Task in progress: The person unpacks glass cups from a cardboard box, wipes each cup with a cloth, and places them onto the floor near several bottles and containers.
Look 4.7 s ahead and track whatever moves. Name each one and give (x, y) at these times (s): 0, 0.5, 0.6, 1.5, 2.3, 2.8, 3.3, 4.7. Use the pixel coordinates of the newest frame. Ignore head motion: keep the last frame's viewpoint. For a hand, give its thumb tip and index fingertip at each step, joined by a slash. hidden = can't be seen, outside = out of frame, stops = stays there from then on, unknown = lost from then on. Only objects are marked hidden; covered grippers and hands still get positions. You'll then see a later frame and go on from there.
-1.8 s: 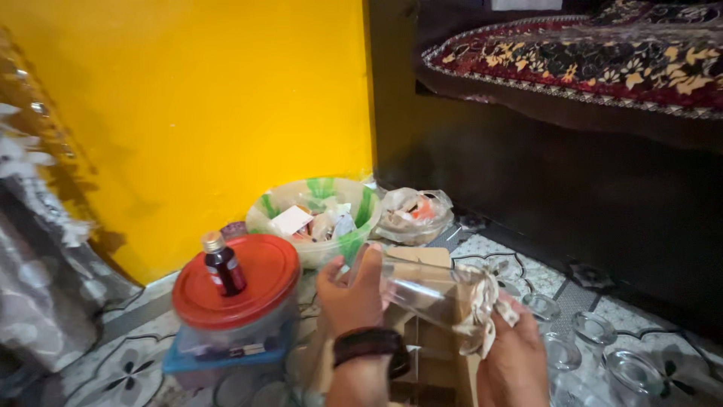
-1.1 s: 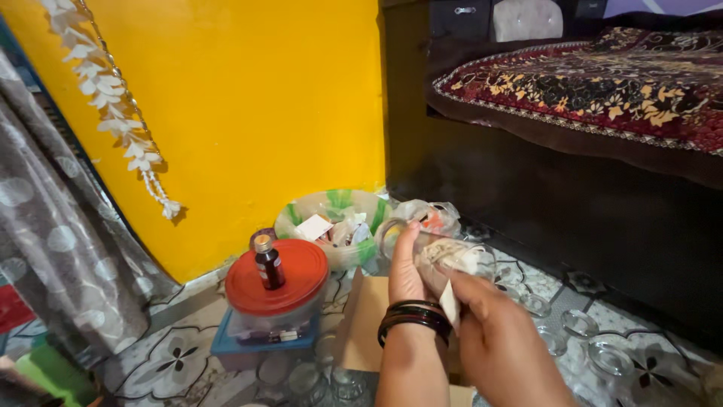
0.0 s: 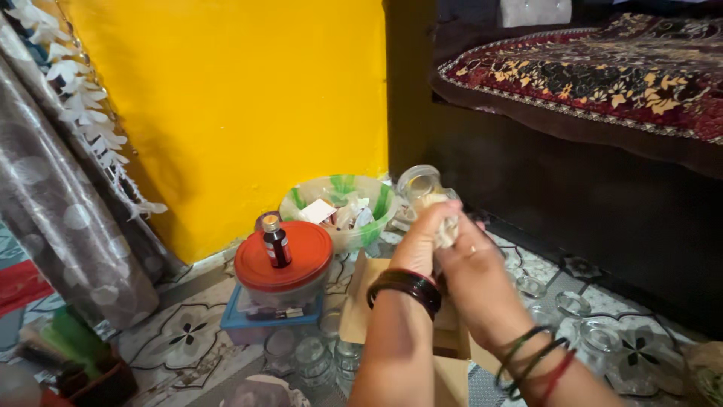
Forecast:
clear drinking glass: (432, 203) (438, 202) (431, 203) (424, 212) (399, 239) (403, 217) (411, 227) (416, 241)
beige wiping cloth: (442, 220) (453, 208) (446, 212) (439, 221) (419, 254) (426, 233) (418, 236) (434, 258)
left hand: (452, 203)/(460, 208) (446, 195)/(457, 197) (435, 198)/(457, 203) (432, 200)/(443, 206) (409, 212)/(422, 221) (405, 205)/(428, 205) (441, 222)/(441, 218) (404, 224)/(428, 220)
right hand: (442, 248)/(436, 217) (461, 228)/(460, 205) (463, 224)/(456, 205) (436, 228)/(419, 214) (424, 283)/(410, 241) (450, 242)/(431, 238) (429, 269)/(428, 233) (429, 279)/(423, 247)

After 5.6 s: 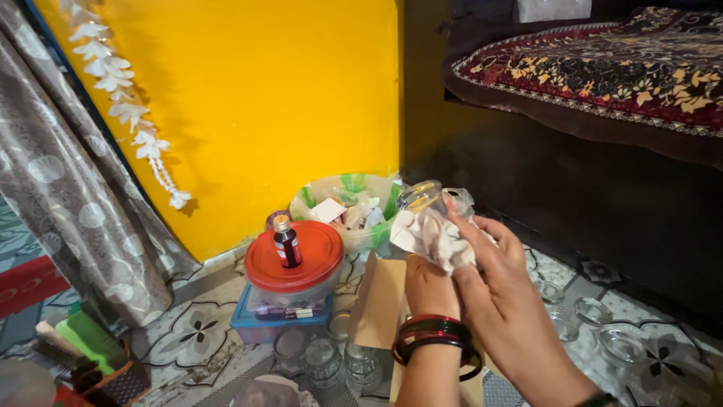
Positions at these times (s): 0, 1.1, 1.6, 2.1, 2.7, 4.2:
clear drinking glass: (427, 208) (467, 204) (518, 216) (509, 230) (485, 232) (457, 278)
beige wiping cloth: (434, 239) (492, 240) (524, 232) (519, 254) (489, 203) (435, 248)
left hand: (440, 227)/(446, 215) (450, 214)/(453, 218) (431, 207)/(404, 232) (448, 207)/(460, 212) (450, 202)/(452, 204) (413, 188)/(419, 231)
right hand: (464, 268)/(456, 224) (474, 227)/(479, 225) (533, 202)/(518, 200) (546, 231)/(505, 236) (477, 205)/(500, 185) (441, 314)/(446, 216)

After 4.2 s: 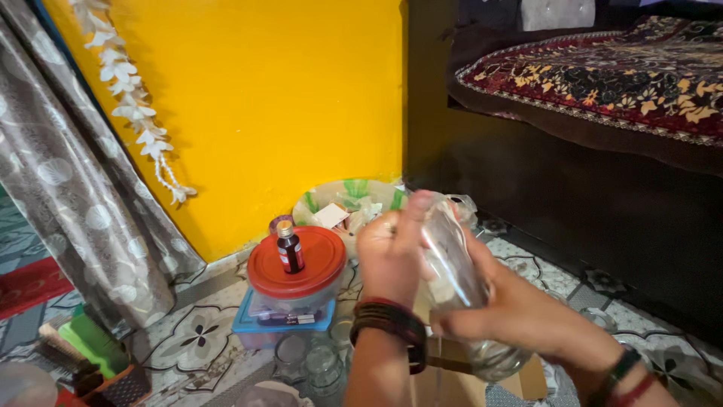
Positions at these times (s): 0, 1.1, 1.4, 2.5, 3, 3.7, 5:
clear drinking glass: (465, 288) (459, 282) (452, 280) (470, 264) (471, 244) (475, 225) (521, 253)
beige wiping cloth: (443, 258) (440, 266) (440, 269) (469, 230) (464, 227) (474, 267) (498, 282)
left hand: (421, 196)/(427, 240) (442, 179)/(434, 223) (424, 173)/(417, 217) (474, 188)/(443, 205) (489, 213)/(434, 226) (521, 251)/(429, 209) (536, 286)/(474, 240)
right hand: (449, 326)/(453, 225) (423, 337)/(457, 229) (431, 333)/(455, 237) (438, 315)/(470, 224) (500, 240)/(466, 245) (482, 247)/(459, 237) (474, 260)/(455, 247)

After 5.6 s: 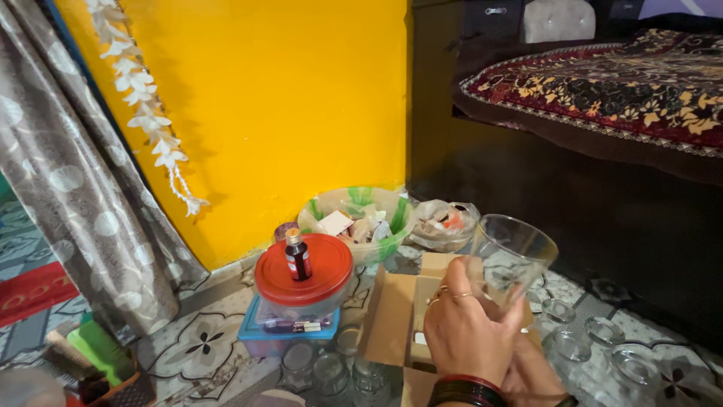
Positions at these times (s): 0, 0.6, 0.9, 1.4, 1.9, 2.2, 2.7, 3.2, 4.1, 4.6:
clear drinking glass: (506, 266) (465, 276) (452, 299) hidden hidden hidden hidden (431, 360) stops
beige wiping cloth: (498, 308) (492, 319) (490, 330) (467, 347) (463, 345) (465, 345) (464, 343) (548, 302) (613, 336) (663, 323)
clear drinking glass: (565, 353) (565, 353) (565, 353) (565, 353) (565, 353) (565, 353) (565, 353) (573, 352) (585, 350) (584, 304)
left hand: (521, 294)/(462, 262) (473, 311)/(441, 271) (440, 330)/(432, 296) (428, 340)/(429, 328) (436, 359)/(438, 343) (441, 357)/(440, 351) (441, 365)/(436, 359) (550, 324)/(536, 307) (590, 353)/(589, 347) (591, 318)/(577, 290)
right hand: (489, 308)/(471, 302) (498, 297)/(498, 303) (492, 323)/(488, 317) (469, 352)/(473, 335) (465, 352)/(466, 337) (465, 351)/(465, 336) (466, 352)/(467, 339) (554, 320)/(554, 307) (624, 346)/(618, 333) (670, 330)/(675, 327)

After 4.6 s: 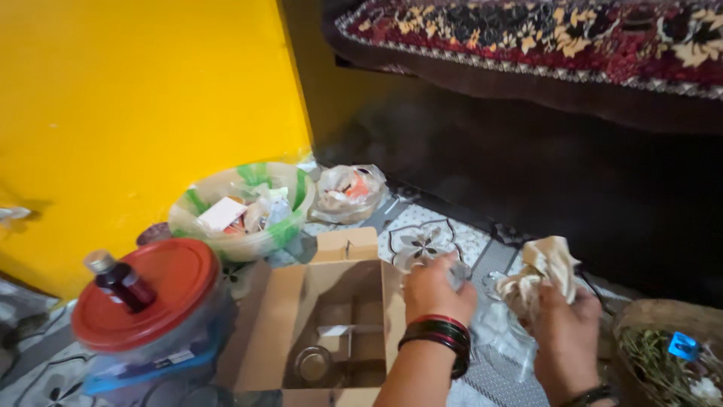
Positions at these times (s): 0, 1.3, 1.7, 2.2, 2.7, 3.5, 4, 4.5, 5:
beige wiping cloth: (540, 275) (360, 249) (346, 263) (309, 231) (304, 259) (326, 271) (304, 257) (278, 245) (310, 200)
clear drinking glass: (454, 275) (325, 235) (314, 247) (308, 214) (282, 235) (263, 251) (261, 228) (227, 222) (262, 190)
left hand: (467, 286)/(454, 255) (324, 206)/(349, 212) (310, 212)/(337, 213) (340, 220)/(358, 226) (285, 203)/(307, 207) (253, 201)/(293, 199) (232, 194)/(287, 199) (218, 189)/(290, 204) (244, 180)/(298, 187)
right hand: (545, 282)/(552, 276) (356, 306)/(330, 277) (330, 298)/(316, 264) (312, 281)/(300, 244) (294, 290)/(286, 279) (309, 319)/(323, 299) (287, 299)/(293, 269) (290, 273)/(279, 243) (337, 237)/(322, 227)

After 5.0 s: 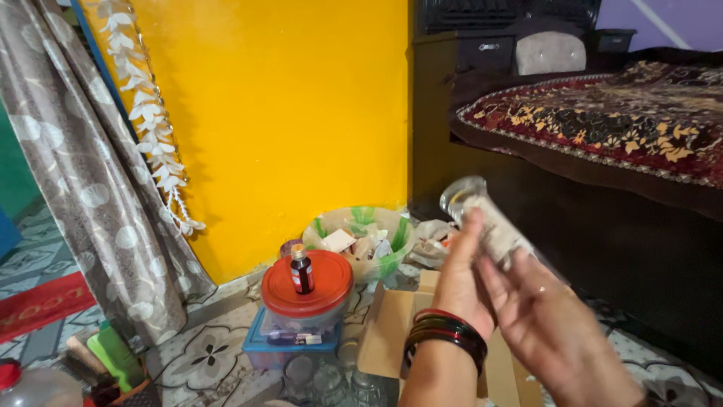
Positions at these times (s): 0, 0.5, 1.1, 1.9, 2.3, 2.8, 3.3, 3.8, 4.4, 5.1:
beige wiping cloth: (497, 234) (461, 244) (484, 270) (562, 236) (606, 236) (623, 231) (596, 245) (530, 256) (426, 215) (449, 249)
clear drinking glass: (488, 224) (466, 248) (448, 248) (539, 233) (531, 260) (504, 270) (507, 261) (465, 274) (519, 285) (445, 294)
left hand: (483, 218)/(494, 226) (485, 239)/(478, 243) (451, 227)/(453, 234) (504, 233)/(506, 246) (522, 248)/(510, 255) (479, 250)/(492, 255) (474, 258)/(484, 258) (447, 262)/(453, 259) (442, 205)/(458, 249) (420, 219)/(432, 267)
right hand: (515, 256)/(500, 251) (476, 287)/(466, 265) (481, 300)/(477, 297) (511, 258)/(537, 224) (550, 240)/(564, 214) (573, 232)/(588, 217) (561, 259)/(569, 238) (561, 225)/(542, 217) (457, 256)/(463, 225) (437, 333)/(442, 244)

